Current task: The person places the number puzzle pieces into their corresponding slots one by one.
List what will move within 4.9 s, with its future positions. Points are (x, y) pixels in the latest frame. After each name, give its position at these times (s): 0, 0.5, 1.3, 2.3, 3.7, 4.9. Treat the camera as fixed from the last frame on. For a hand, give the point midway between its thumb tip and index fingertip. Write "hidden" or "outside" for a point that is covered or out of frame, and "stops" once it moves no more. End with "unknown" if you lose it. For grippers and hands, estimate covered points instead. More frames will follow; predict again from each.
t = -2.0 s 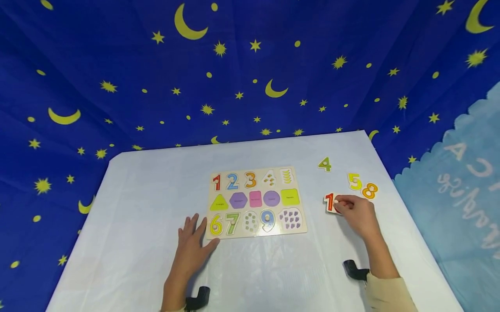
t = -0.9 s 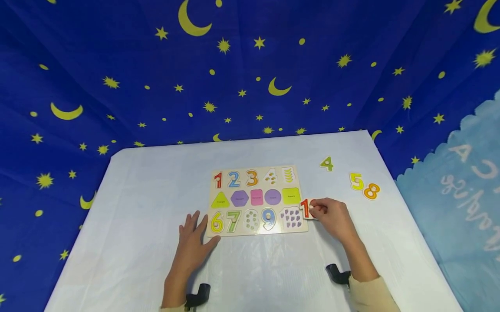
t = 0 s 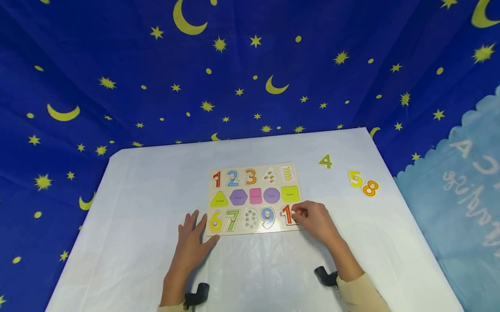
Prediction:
right hand: (291, 214) (289, 216) (301, 210) (334, 199) (373, 189) (371, 190)

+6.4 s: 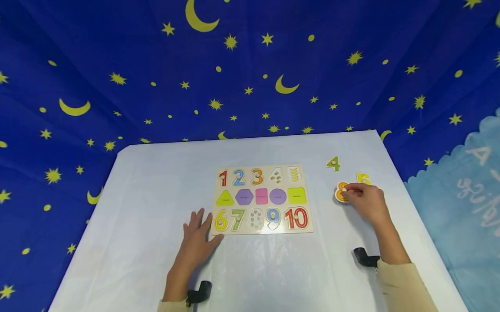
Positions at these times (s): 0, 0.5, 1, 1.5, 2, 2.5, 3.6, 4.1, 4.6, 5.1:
orange number 8 puzzle piece: (342, 192) (331, 194) (318, 193) (304, 196) (286, 201) (270, 208) (256, 219) stops
right hand: (345, 190) (331, 192) (318, 192) (302, 195) (284, 201) (269, 208) (254, 219) (254, 219) (256, 215) (277, 203)

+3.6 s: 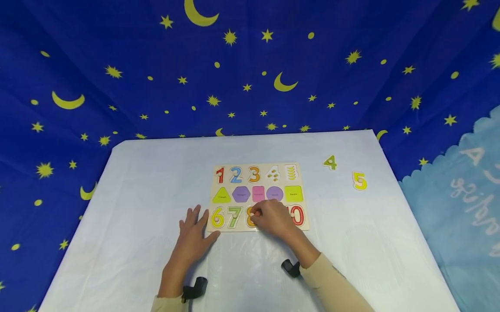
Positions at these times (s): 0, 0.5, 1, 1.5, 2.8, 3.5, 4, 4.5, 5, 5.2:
right hand: (251, 216) (251, 217) (253, 213) (274, 201) (336, 189) (366, 185) (360, 184) stops

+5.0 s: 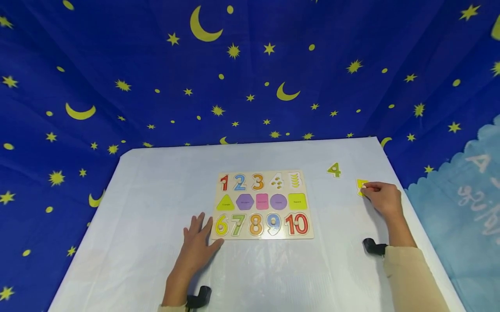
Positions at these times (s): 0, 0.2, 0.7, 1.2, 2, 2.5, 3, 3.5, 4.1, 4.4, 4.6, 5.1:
yellow number 5 puzzle piece: (363, 188) (363, 187) (357, 188) (347, 187) (327, 183) (316, 183) (308, 182) (302, 181) (295, 180) stops
right hand: (364, 188) (364, 188) (359, 187) (349, 186) (328, 182) (316, 182) (308, 181) (302, 181) (294, 180) (293, 181) (293, 181) (297, 180)

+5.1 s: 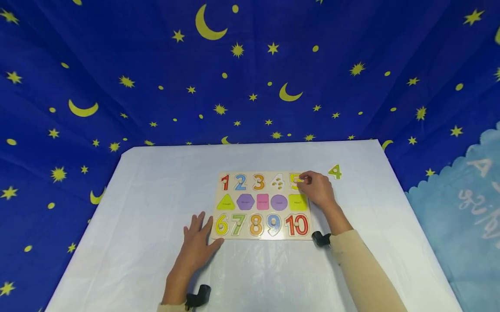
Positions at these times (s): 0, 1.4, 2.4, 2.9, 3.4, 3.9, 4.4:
green number 4 puzzle piece: (335, 172) (335, 172) (334, 170) (334, 170) (333, 169) (331, 171) (323, 171)
right hand: (298, 181) (326, 175) (335, 171) (335, 170) (333, 170) (332, 172) (324, 171)

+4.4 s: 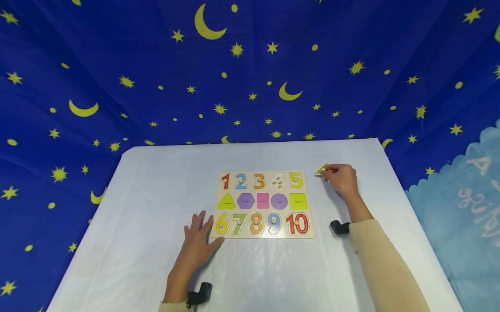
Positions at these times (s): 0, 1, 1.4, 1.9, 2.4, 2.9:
green number 4 puzzle piece: (323, 170) (301, 168) (295, 169) (292, 171) (287, 175) hidden
right hand: (324, 170) (302, 169) (294, 171) (291, 173) (288, 176) unknown

